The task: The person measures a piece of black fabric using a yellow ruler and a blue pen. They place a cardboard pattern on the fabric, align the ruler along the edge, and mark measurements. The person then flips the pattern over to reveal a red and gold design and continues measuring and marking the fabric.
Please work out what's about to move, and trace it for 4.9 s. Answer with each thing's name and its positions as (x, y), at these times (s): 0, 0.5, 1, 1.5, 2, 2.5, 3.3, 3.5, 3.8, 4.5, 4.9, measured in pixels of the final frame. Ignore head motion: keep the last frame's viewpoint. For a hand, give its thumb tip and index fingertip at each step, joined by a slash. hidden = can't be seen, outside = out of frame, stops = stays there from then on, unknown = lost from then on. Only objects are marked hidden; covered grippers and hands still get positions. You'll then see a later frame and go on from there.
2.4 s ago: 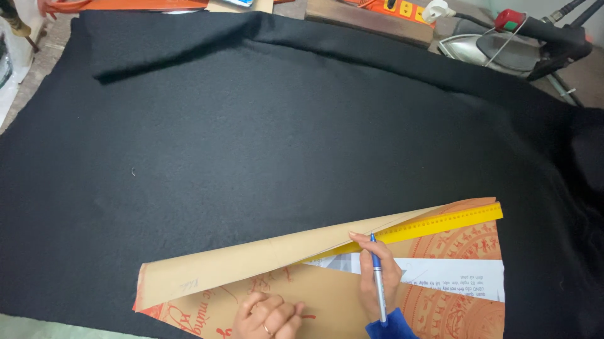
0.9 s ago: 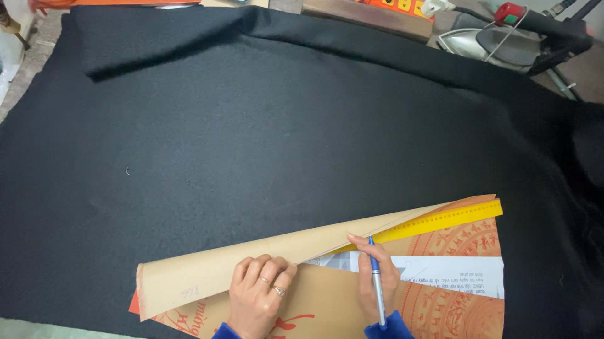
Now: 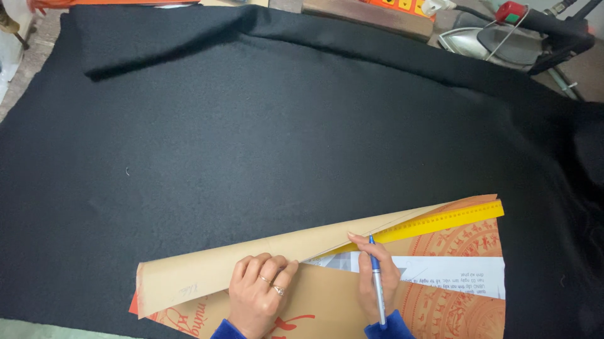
yellow ruler: (396, 232) (396, 232) (396, 232) (396, 232) (396, 232) (396, 232) (398, 201) (406, 198) (415, 196) (417, 192) (419, 191)
blue and silver pen: (377, 281) (366, 264) (332, 225) (321, 205) (319, 205) (332, 206) (502, 232) (511, 229) stops
left hand: (286, 266)/(294, 261) (285, 207)/(285, 211) (281, 196)/(279, 197) (271, 213)/(275, 203) (270, 214)/(276, 201) (283, 218)/(280, 202) (290, 213)/(296, 198) (295, 217)/(297, 196) (295, 215)/(297, 196) stops
right hand: (362, 253)/(358, 246) (352, 244)/(345, 223) (308, 214)/(306, 208) (303, 200)/(299, 198) (300, 201)/(297, 197) (320, 199)/(314, 188) (487, 223)/(499, 208) (497, 220)/(510, 204) (500, 220)/(509, 207) (496, 221)/(501, 208) (497, 221)/(501, 208)

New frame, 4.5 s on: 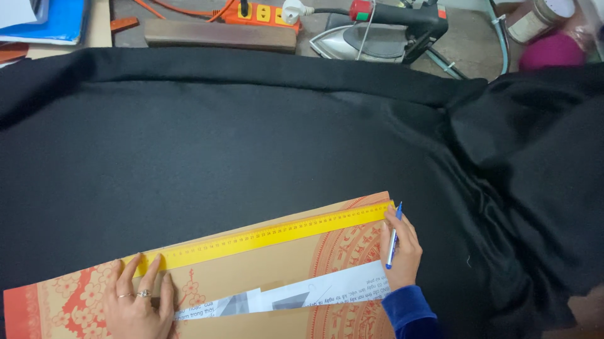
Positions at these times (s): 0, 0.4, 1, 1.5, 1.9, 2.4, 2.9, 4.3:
left hand: (167, 275)/(156, 259) (164, 275)/(157, 260) (160, 276)/(153, 259) (160, 276)/(153, 259) (159, 276)/(153, 258) (160, 275)/(154, 258) (188, 279)/(159, 255) (228, 314)/(229, 248)

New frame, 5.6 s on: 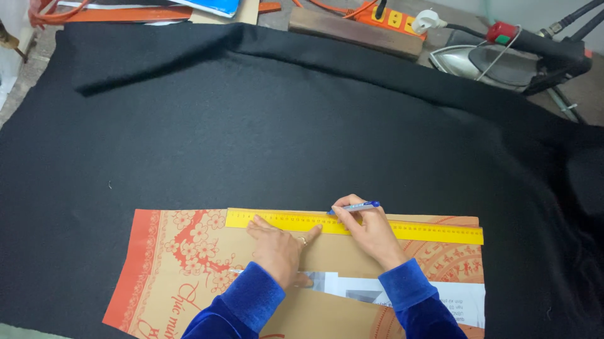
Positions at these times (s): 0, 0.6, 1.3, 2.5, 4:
blue and silver pen: (355, 207) (292, 202) (289, 198) (361, 202) (495, 218)
left hand: (314, 285)/(320, 227) (309, 281)/(285, 232) (309, 281)/(290, 232) (312, 284)/(323, 227) (312, 286)/(322, 226)
right hand: (335, 209)/(333, 214) (276, 204)/(276, 211) (273, 201)/(275, 207) (342, 204)/(342, 213) (475, 216)/(468, 225)

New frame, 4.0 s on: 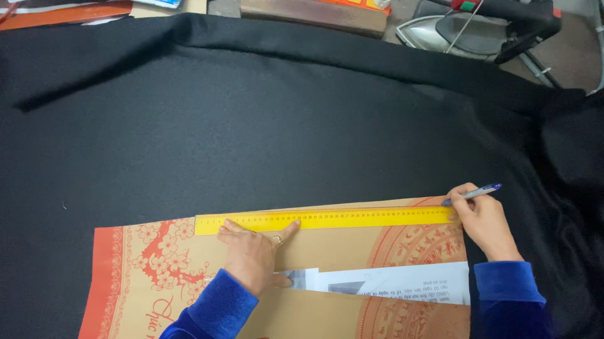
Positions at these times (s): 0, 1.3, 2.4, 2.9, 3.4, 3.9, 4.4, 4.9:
tan cardboard pattern with red print: (278, 284) (278, 284) (278, 284) (278, 284) (278, 284) (278, 284) (278, 284) (288, 261)
yellow ruler: (328, 219) (328, 219) (328, 219) (334, 240) (349, 265) (354, 278) (417, 287) (527, 264)
blue and silver pen: (472, 194) (484, 195) (251, 199) (354, 233) (360, 282) (337, 289) (428, 284) (556, 293)
left hand: (292, 285)/(297, 221) (293, 283)/(297, 221) (289, 282)/(265, 229) (284, 327)/(280, 274) (242, 289)/(240, 267) (253, 297)/(249, 278) (175, 266)/(176, 253) (103, 260)/(92, 249)
right hand: (452, 194)/(446, 203) (467, 196)/(459, 202) (234, 207)/(236, 213) (340, 229)/(334, 214) (340, 280)/(343, 253) (316, 297)/(317, 266) (410, 288)/(411, 262) (526, 277)/(552, 271)

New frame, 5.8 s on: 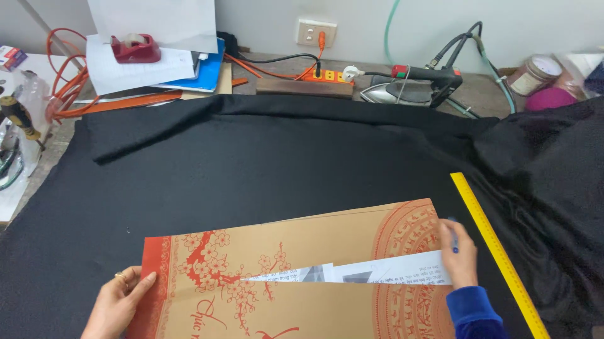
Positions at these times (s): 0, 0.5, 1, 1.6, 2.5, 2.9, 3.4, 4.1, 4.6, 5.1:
tan cardboard pattern with red print: (305, 279) (306, 276) (305, 255) (361, 90) (308, 216) (277, 244) (279, 248) (276, 249) (280, 249) (285, 253)
blue and silver pen: (454, 240) (253, 286) (318, 177) (355, 233) (404, 310) (469, 293) (453, 280) (456, 282) (458, 284) (464, 288)
left hand: (153, 276)/(158, 274) (150, 245)/(148, 224) (159, 221)/(167, 208) (85, 250)/(65, 233) (149, 283)/(149, 286) (120, 307)/(119, 310) (128, 314)/(125, 316) (101, 329)/(94, 330) (108, 312)/(108, 311) (116, 318)/(114, 323)
right hand: (440, 228)/(437, 224) (241, 332)/(234, 292) (297, 208)/(295, 170) outside (387, 290)/(383, 304) (441, 283)/(448, 282) (431, 278)/(436, 273) (433, 281)/(435, 276) (437, 283)/(439, 277) (442, 286)/(443, 280)

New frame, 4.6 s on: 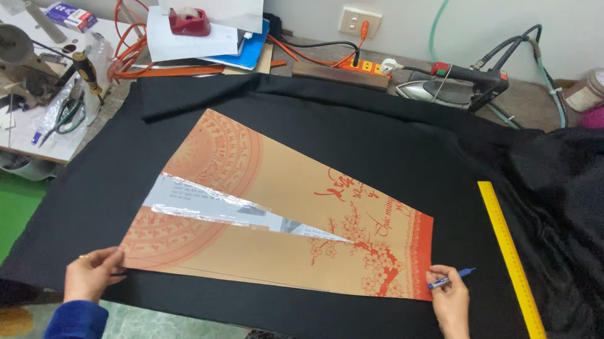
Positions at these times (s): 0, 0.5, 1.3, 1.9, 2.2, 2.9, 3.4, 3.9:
left hand: (121, 251)/(121, 252) (127, 259)/(126, 263) (134, 255)/(124, 265) stops

